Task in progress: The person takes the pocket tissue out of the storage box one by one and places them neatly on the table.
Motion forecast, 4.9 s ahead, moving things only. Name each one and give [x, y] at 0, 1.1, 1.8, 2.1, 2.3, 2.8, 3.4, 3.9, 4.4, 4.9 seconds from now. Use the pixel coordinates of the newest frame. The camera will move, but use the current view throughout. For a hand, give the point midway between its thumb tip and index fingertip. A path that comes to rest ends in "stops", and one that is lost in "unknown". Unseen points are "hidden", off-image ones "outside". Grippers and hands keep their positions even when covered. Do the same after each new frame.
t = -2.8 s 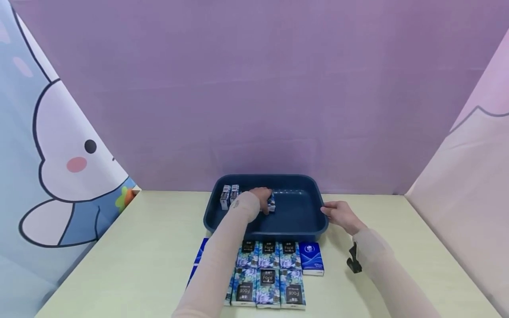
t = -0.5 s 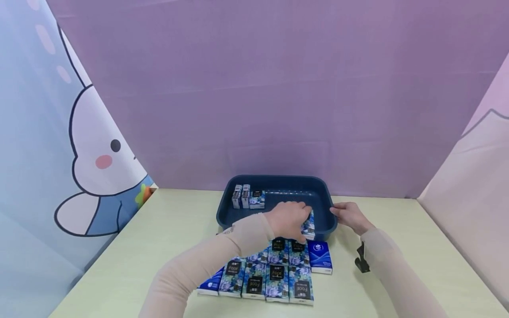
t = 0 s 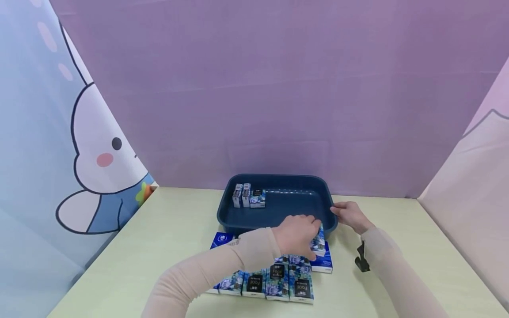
blue floral pocket tissue pack: [316, 241] [332, 291] [330, 293] [330, 292] [330, 291] [330, 290] [329, 290] [330, 291] [325, 287] [325, 287]
left hand: [318, 242] [334, 293] [331, 295] [331, 295] [330, 294] [329, 295] [329, 296] [330, 293] [295, 250] [260, 201]

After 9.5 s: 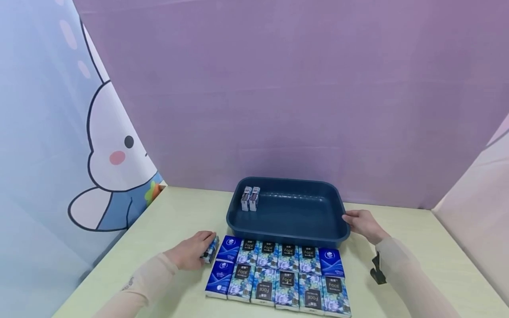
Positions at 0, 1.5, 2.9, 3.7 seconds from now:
blue floral pocket tissue pack: [210, 249] hidden [206, 259] [206, 259]

